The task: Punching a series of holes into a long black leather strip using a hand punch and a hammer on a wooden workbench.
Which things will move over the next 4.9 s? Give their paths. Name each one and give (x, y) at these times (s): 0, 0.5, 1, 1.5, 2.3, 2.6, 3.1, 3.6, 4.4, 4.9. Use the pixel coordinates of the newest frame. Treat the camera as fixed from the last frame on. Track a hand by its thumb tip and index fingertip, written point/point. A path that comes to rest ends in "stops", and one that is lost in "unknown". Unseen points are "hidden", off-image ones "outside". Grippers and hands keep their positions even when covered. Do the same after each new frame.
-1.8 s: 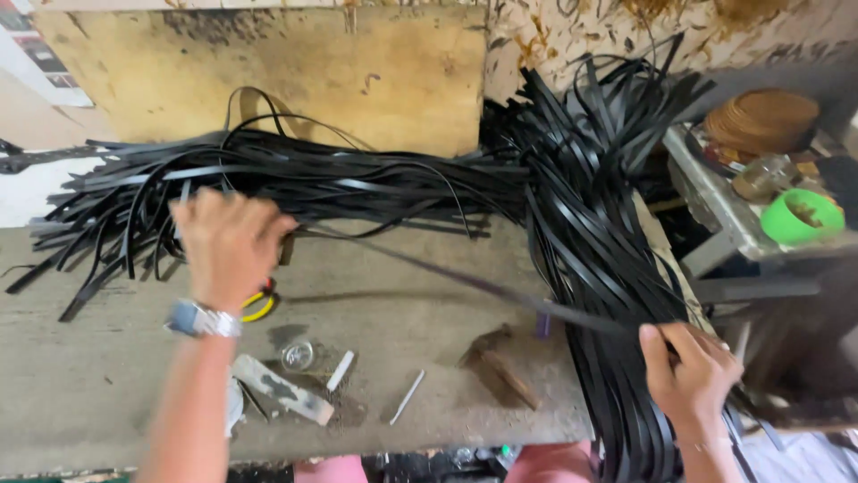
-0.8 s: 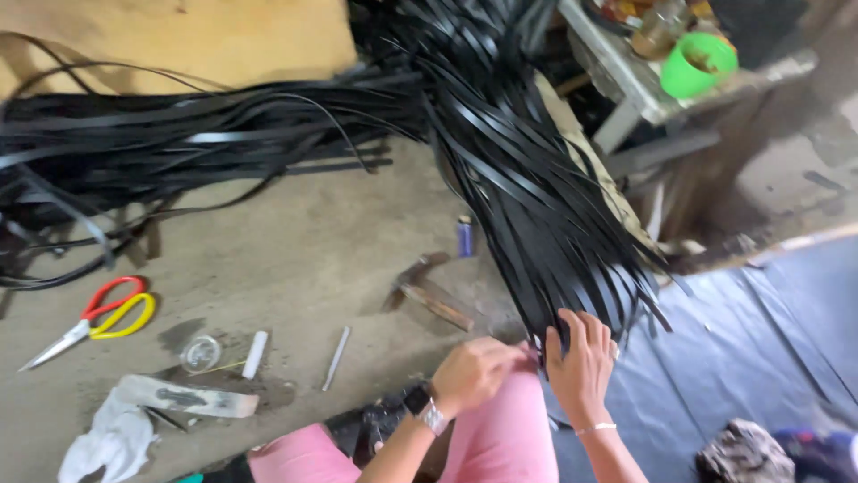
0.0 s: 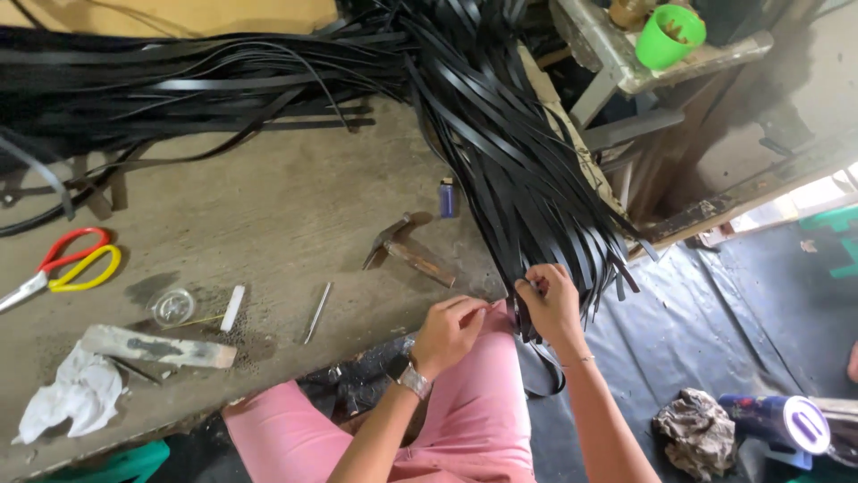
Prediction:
long black leather strip: hidden (476, 226) (367, 147) (372, 154) (415, 160) (409, 153) (398, 148) (388, 162) stops
left hand: (482, 311)/(491, 309) (457, 342)/(462, 339) (374, 382)/(389, 381) (373, 379)/(389, 381) (370, 375)/(390, 375) (371, 372)/(389, 371) (373, 372)/(389, 370) (367, 358)/(387, 359) (316, 311)/(306, 312) (315, 315)/(307, 321)
right hand: (519, 286)/(527, 280) (484, 273)/(482, 261) (330, 225)/(319, 213) (394, 259)/(391, 237) (547, 256)/(552, 254) (463, 274)/(464, 259) (340, 255)/(331, 263) (327, 267)/(312, 240) (340, 336)/(332, 293) (342, 335)/(332, 292)

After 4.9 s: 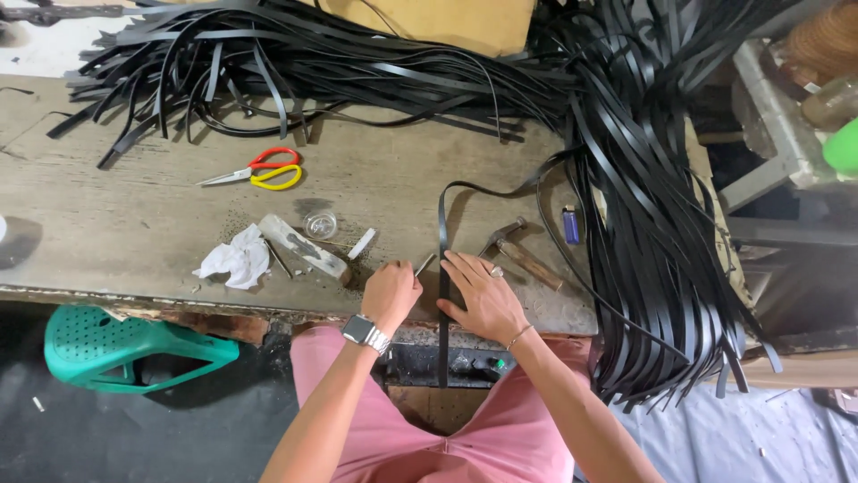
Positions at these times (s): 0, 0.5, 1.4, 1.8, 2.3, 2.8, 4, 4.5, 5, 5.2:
left hand: (415, 281)/(406, 283) (422, 268)/(419, 270) (418, 254)/(428, 259) (411, 253)/(420, 258) (417, 256)/(425, 259) (419, 257)/(426, 260) (424, 257)/(438, 257) (434, 260)/(436, 264) stops

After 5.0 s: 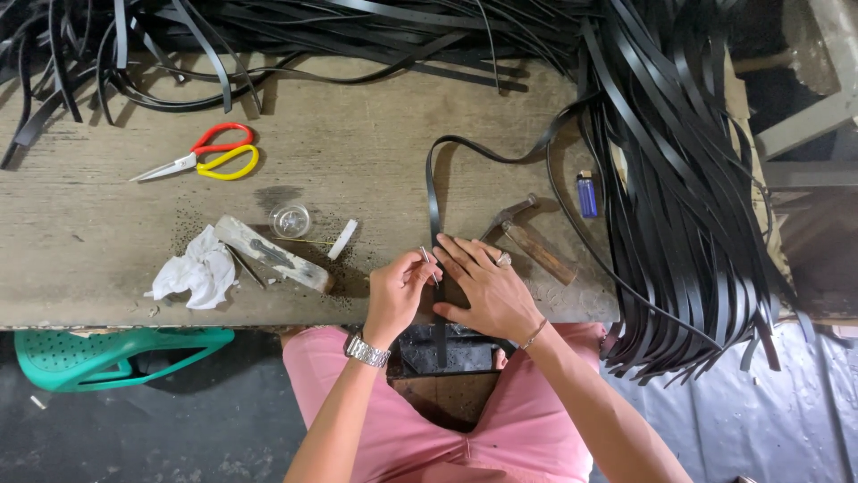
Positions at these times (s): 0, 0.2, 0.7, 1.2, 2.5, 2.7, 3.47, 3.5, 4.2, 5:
thin metal hand punch: (429, 264) (430, 264) (434, 266) (434, 272) (441, 276) (442, 277) (418, 257) (418, 257) (427, 260) (438, 267)
wooden-handled hammer: (531, 243) (531, 243) (531, 243) (531, 243) (501, 275) (530, 245) (527, 240) (527, 240) (527, 240) (482, 273)
left hand: (431, 262)/(434, 264) (431, 261)/(434, 265) (436, 267)/(436, 268) (442, 275)/(440, 281) (446, 280)/(441, 284) (443, 279)/(445, 284) (419, 255)/(425, 261) (421, 255)/(427, 262) (432, 263)/(433, 267) (437, 269)/(437, 274)
right hand: (431, 310)/(434, 249) (431, 310)/(434, 249) (431, 310)/(434, 249) (475, 266)/(474, 241) (496, 295)/(519, 298) (525, 257)/(540, 235) (434, 303)/(435, 265) (434, 304)/(436, 266) (437, 303)/(437, 266) (487, 291)/(505, 292)

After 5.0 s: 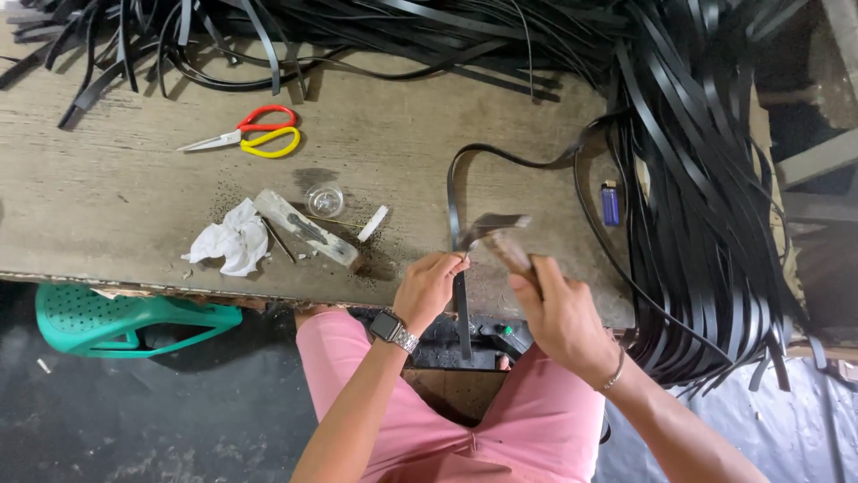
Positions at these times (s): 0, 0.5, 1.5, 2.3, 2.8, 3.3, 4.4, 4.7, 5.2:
thin metal hand punch: (463, 259) (462, 262) (434, 238) (448, 246) (453, 251) (459, 256) (459, 254) (455, 252) (443, 245)
wooden-handled hammer: (513, 259) (509, 262) (557, 227) (557, 227) (557, 227) (542, 237) stops
left hand: (461, 261)/(461, 265) (458, 261)/(459, 270) (435, 238)/(442, 248) (451, 249)/(455, 255) (456, 257)/(459, 261) (461, 260)/(459, 262) (462, 257)/(461, 261) (458, 258)/(459, 265) (444, 246)/(448, 251)
right hand: (513, 281)/(529, 284) (509, 286)/(520, 272) (454, 291)/(462, 263) (458, 293)/(463, 259) (517, 250)/(520, 228) (534, 245)/(547, 252) (539, 246)/(551, 226) (458, 281)/(464, 257) (455, 297)/(461, 261)

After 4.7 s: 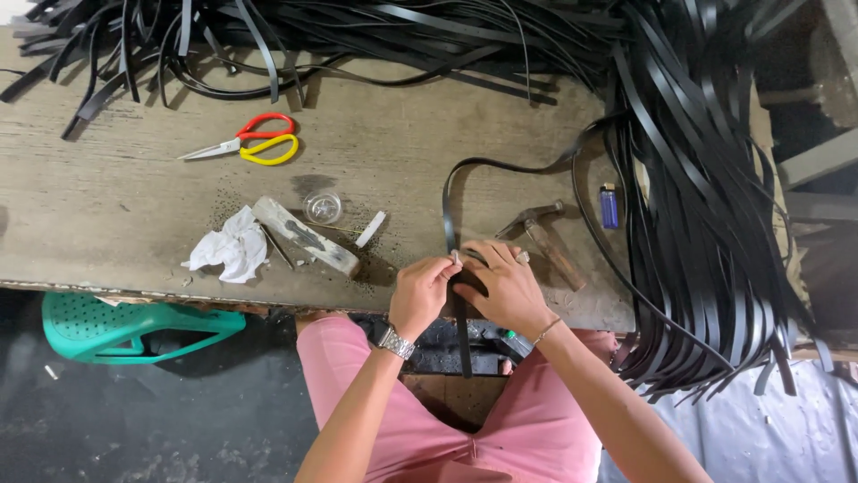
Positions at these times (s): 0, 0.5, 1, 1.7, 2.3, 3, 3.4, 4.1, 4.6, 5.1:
wooden-handled hammer: (546, 246) (546, 246) (546, 246) (513, 265) (509, 257) (549, 242) (549, 242) (549, 242) (545, 240) (514, 257)
left hand: (457, 265)/(458, 272) (443, 253)/(446, 258) (452, 258)/(454, 263) (456, 268)/(456, 271) (454, 268)/(457, 267) (444, 257)/(449, 260) (443, 254)/(446, 258) (444, 253)/(448, 257) (449, 263)/(455, 264) (451, 264)/(455, 264)
right hand: (458, 288)/(464, 264) (454, 304)/(460, 268) (456, 305)/(460, 268) (501, 284)/(515, 276) (502, 282)/(513, 264) (456, 294)/(460, 261) (455, 303)/(465, 274) (457, 304)/(465, 274) (538, 260)/(557, 229) (510, 282)/(523, 266)

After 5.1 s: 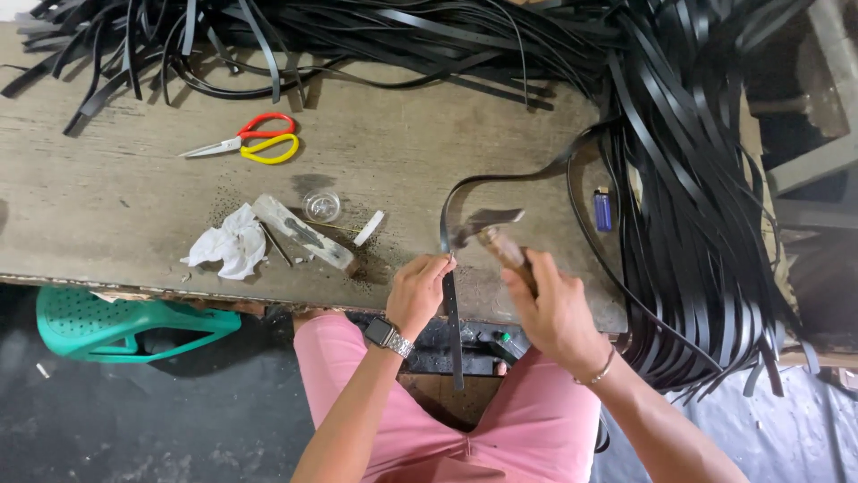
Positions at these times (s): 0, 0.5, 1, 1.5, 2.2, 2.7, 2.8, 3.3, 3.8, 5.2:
thin metal hand punch: (449, 259) (451, 260) (451, 256) (428, 246) (438, 249) (445, 253) (446, 256) (452, 262) (452, 260) (438, 248)
wooden-handled hammer: (509, 255) (488, 265) (533, 237) (539, 235) (539, 235) (539, 235) (539, 235) (492, 258) (503, 255) (539, 242)
left hand: (447, 264)/(451, 264) (448, 263)/(450, 268) (450, 263)/(451, 265) (429, 250)/(437, 255) (442, 254)/(446, 258) (443, 262)/(450, 263) (444, 262)/(450, 263) (447, 264)/(457, 257) (447, 264)/(455, 263) (441, 253)/(446, 256)
right hand: (505, 280)/(518, 265) (488, 287)/(501, 268) (536, 257)/(541, 232) (452, 291)/(452, 260) (451, 302)/(455, 271) (495, 264)/(502, 239) (529, 256)/(553, 227) (489, 283)/(504, 267) (498, 271)/(513, 269) (452, 294)/(456, 271)

